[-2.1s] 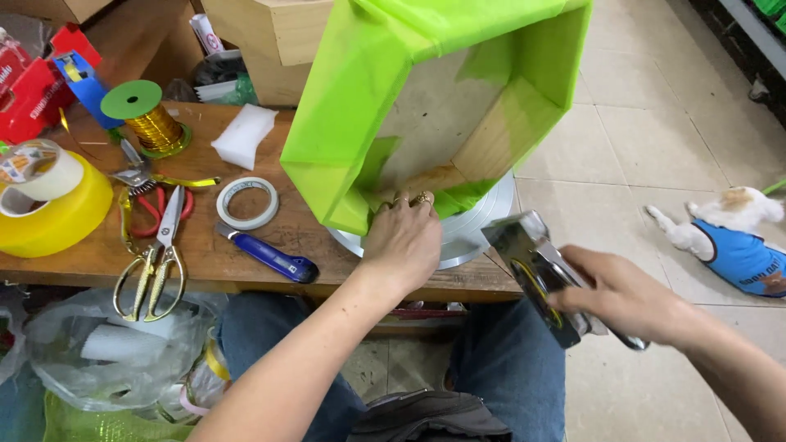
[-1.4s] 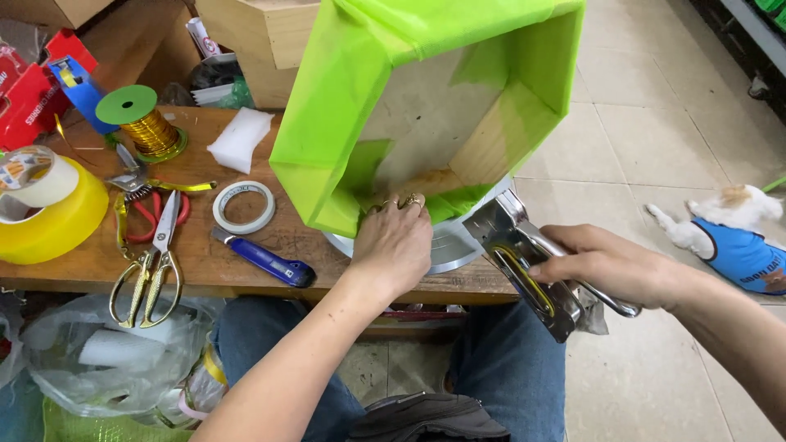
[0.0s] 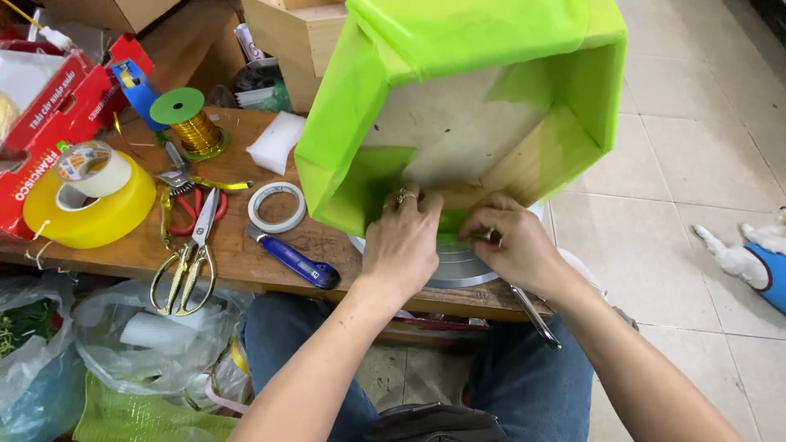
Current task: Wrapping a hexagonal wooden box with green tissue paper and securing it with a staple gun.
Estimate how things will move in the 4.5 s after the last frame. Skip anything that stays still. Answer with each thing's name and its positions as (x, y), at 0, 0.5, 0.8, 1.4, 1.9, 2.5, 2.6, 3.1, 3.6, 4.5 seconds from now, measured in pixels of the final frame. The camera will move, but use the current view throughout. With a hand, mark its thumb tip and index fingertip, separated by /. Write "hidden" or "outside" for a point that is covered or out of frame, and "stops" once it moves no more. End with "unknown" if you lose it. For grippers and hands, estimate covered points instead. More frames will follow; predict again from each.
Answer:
chrome staple gun: (536, 301) (536, 301) (536, 301) (536, 301) (536, 301) (536, 301) (536, 301) (536, 301) (536, 301) (582, 323)
left hand: (410, 234)/(430, 212) (413, 239)/(422, 211) (416, 242)/(425, 218) (413, 239)/(433, 210) (419, 241)/(443, 213) (420, 242)/(439, 209) (421, 241)/(439, 210) (423, 227)/(438, 213) (433, 234)/(442, 224) (424, 250)/(444, 223)
right hand: (476, 245)/(466, 240) (457, 220)/(457, 215) (456, 223)/(456, 221) (447, 205)/(450, 204) (455, 194)/(455, 188) (470, 215)/(454, 209) (466, 209)/(457, 203) (469, 200)/(459, 190) (454, 260)/(451, 235) (616, 366)/(597, 342)

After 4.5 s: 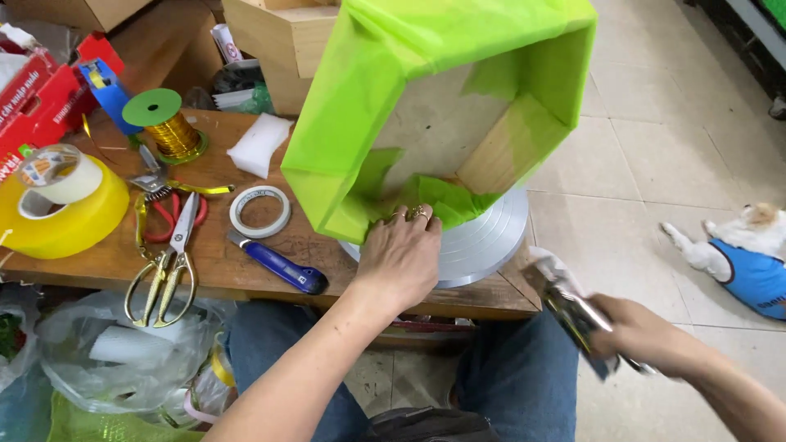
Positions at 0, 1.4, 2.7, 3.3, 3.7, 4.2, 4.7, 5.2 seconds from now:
hexagonal wooden box wrapped in green tissue paper: (437, 110) (448, 112) (432, 103) (434, 100) (439, 187) (433, 185) (411, 189) (459, 212)
chrome staple gun: (575, 313) (474, 247) (437, 337) outside (589, 302) (560, 300) (582, 327) (613, 341)
left hand: (415, 248)/(433, 222) (413, 255)/(425, 242) (289, 210)/(247, 163) (311, 193)/(270, 116) (323, 196)/(325, 187) (378, 136)/(346, 111) (409, 121)/(411, 89) (385, 158)/(373, 162)
right hand: (601, 356)/(582, 334) (481, 247)/(511, 256) (427, 257)/(468, 262) (548, 264)/(515, 257) (539, 298)/(555, 270) (534, 315)/(544, 293) (556, 350)/(572, 332) (593, 350)/(598, 340)

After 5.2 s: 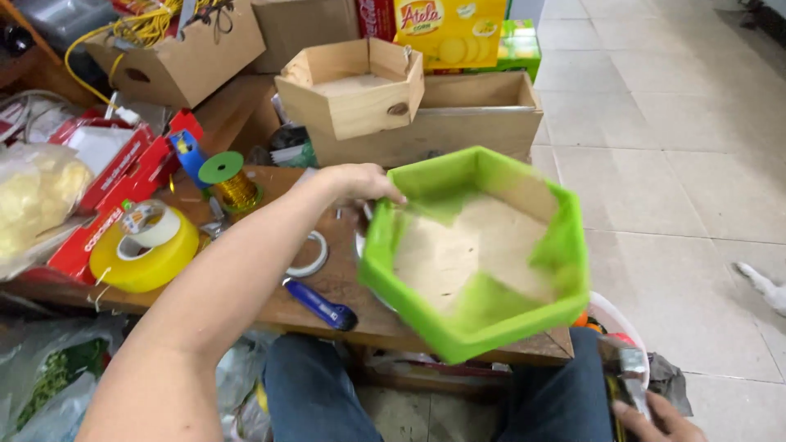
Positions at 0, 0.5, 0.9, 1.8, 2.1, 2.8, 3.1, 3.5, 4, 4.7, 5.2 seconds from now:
hexagonal wooden box wrapped in green tissue paper: (473, 252) (495, 131) (488, 146) (476, 150) (477, 151) (476, 155) (442, 111) (460, 197) (446, 212) (455, 208) (458, 210)
chrome staple gun: (629, 387) (585, 356) (505, 296) (483, 265) (475, 281) (469, 279) (560, 337) (642, 380) (522, 412) (311, 338) (269, 293)
left hand: (402, 204)/(394, 207) (406, 232)/(367, 189) (413, 265)/(358, 223) (409, 268)/(355, 236) (412, 267)/(358, 233) (416, 268)/(356, 231) (362, 221)/(294, 176) (376, 236)/(361, 192) (429, 425)/(403, 354) (299, 284)/(281, 267) (329, 222)/(335, 214)
right hand: (629, 399)/(635, 389) (574, 325)/(543, 327) (481, 263)/(494, 273) (440, 254)/(467, 256) (440, 256)/(456, 270) (419, 256)/(428, 253) (569, 316)/(543, 341) (638, 345)/(613, 376) outside/(499, 412) (500, 308)/(509, 240) (542, 241)/(540, 211)

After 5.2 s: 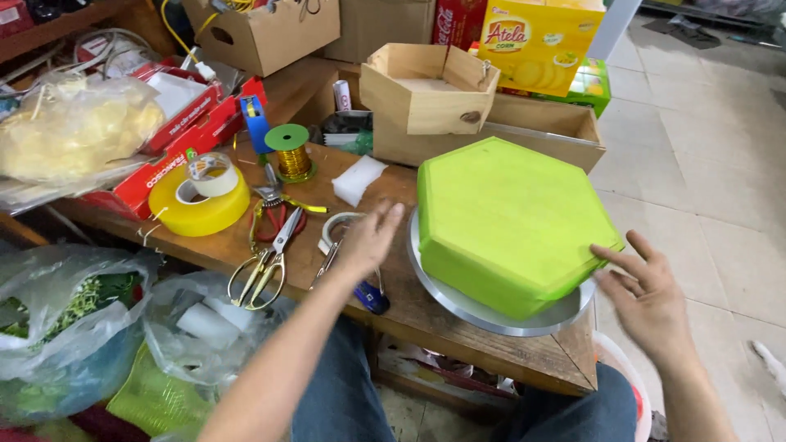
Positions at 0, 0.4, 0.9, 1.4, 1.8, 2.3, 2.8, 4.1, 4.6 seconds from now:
hexagonal wooden box wrapped in green tissue paper: (516, 223) (533, 225) (526, 216) (521, 214) (521, 214) (520, 220) (526, 208) (515, 225) (511, 231)
chrome staple gun: (332, 260) (362, 250) stops
left hand: (409, 206)/(404, 202) (462, 279)/(456, 244) (475, 286)/(444, 222) (515, 249)/(493, 205) (509, 203)/(488, 172) (500, 203)/(478, 171) (489, 237)/(443, 155) (463, 171)/(441, 193) (441, 191)/(430, 195)
right hand: (605, 267)/(607, 238) (631, 198)/(634, 189) (623, 237)/(646, 212) (581, 260)/(588, 222) (596, 204)/(610, 188) (570, 156)/(581, 153) (648, 206)/(642, 184) (637, 182)/(612, 217) (633, 207)/(617, 218)

